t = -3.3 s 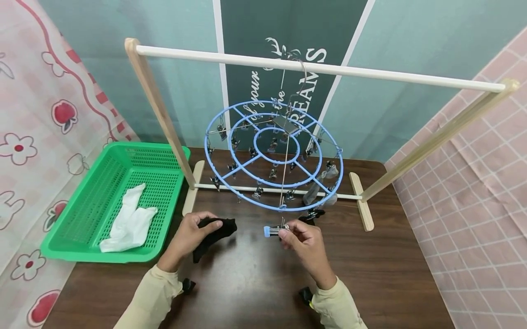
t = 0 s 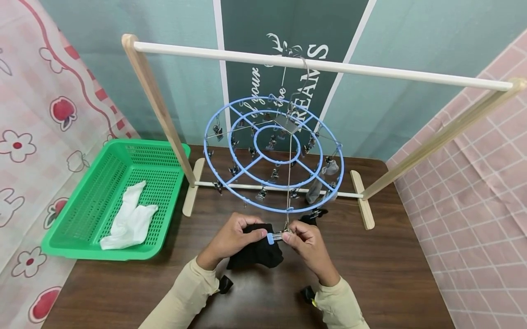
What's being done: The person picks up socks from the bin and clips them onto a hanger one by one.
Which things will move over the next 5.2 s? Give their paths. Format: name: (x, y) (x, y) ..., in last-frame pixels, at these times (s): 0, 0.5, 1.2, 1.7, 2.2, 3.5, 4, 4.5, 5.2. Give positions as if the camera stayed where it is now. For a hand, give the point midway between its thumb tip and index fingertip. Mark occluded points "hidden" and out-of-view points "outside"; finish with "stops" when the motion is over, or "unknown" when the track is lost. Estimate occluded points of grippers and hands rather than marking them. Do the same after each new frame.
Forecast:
black sock: (257, 253) (260, 251) (268, 248) (270, 245) (281, 236) (299, 224) (306, 221) (313, 217) (320, 206)
left hand: (272, 236) (274, 236) (281, 242) (263, 234) (227, 216) (156, 186) (151, 187) (150, 193) (147, 203)
right hand: (293, 241) (292, 238) (293, 229) (299, 228) (308, 222) (324, 211) (329, 211) (336, 208) (342, 201)

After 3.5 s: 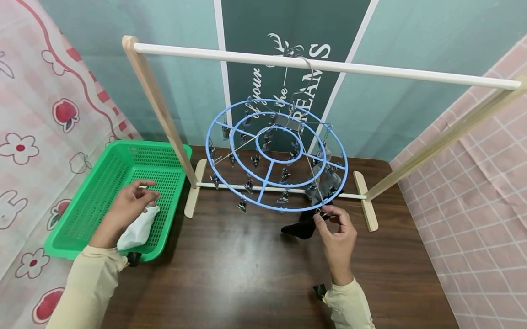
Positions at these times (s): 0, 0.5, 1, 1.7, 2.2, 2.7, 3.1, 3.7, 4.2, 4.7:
black sock: (301, 228) (310, 224) (319, 220) (326, 206) (323, 206) (331, 204) (323, 210) stops
white sock: (140, 228) (140, 228) (140, 228) (142, 226) (143, 228) (148, 228) (152, 216) (158, 203) (159, 203) (164, 199)
left hand: (158, 187) (152, 188) (152, 194) (149, 204) (149, 220) (149, 218) (153, 211) (150, 197) (152, 199) (167, 197)
right hand: (327, 213) (332, 213) (338, 209) (345, 202) (345, 198) (353, 200) (341, 213) (274, 218) (251, 216) (258, 220)

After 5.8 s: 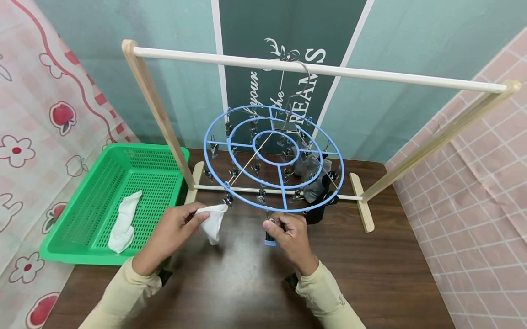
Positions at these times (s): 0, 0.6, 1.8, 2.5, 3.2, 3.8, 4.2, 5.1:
white sock: (212, 222) (231, 239) (258, 253) (263, 250) (263, 248) (265, 250) (264, 252) (275, 238)
left hand: (213, 216) (237, 230) (269, 239) (273, 236) (275, 235) (275, 236) (277, 238) (249, 231)
right hand: (274, 229) (279, 221) (282, 217) (284, 220) (285, 221) (286, 220) (279, 224) (292, 215)

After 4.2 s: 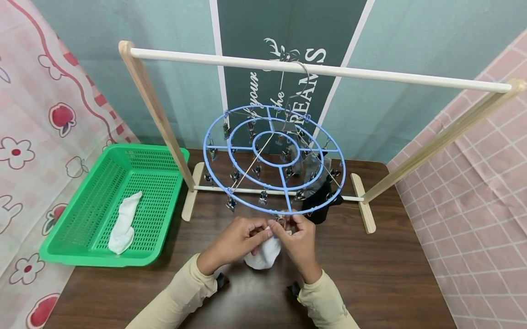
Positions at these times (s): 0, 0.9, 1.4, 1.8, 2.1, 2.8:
white sock: (263, 253) (275, 239) (283, 238) (285, 237) (288, 237) (292, 237)
left hand: (277, 239) (249, 232) (221, 223) (194, 211) (181, 206) (155, 195)
right hand: (279, 225) (292, 216) (300, 216) (306, 215) (309, 215) (317, 217)

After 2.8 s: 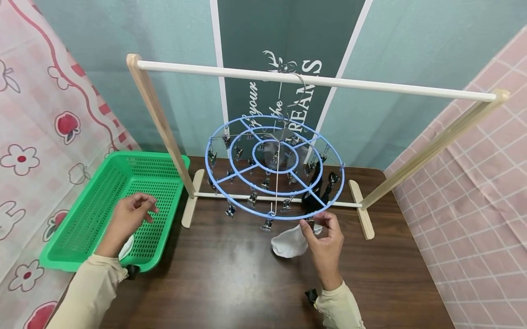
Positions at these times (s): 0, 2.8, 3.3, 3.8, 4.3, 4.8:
white sock: (291, 241) (294, 235) (297, 230) (297, 219) (300, 219) (301, 225)
white sock: (127, 247) hidden hidden (136, 216) (142, 208) (149, 202)
right hand: (315, 221) (322, 218) (325, 216) (327, 213) stops

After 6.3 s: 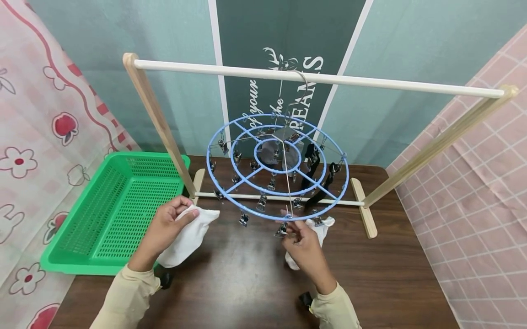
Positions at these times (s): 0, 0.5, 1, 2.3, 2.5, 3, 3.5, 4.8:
white sock: (189, 235) (207, 229) (216, 229) (229, 244) (231, 257) (249, 259) (255, 259) (260, 268)
left hand: (199, 212) (208, 215) (216, 223) (247, 239) (253, 245) (263, 255) (268, 256) (275, 254)
right hand: (288, 228) (280, 236) (277, 236) (282, 238) (280, 239) (282, 241) (286, 236) (288, 236)

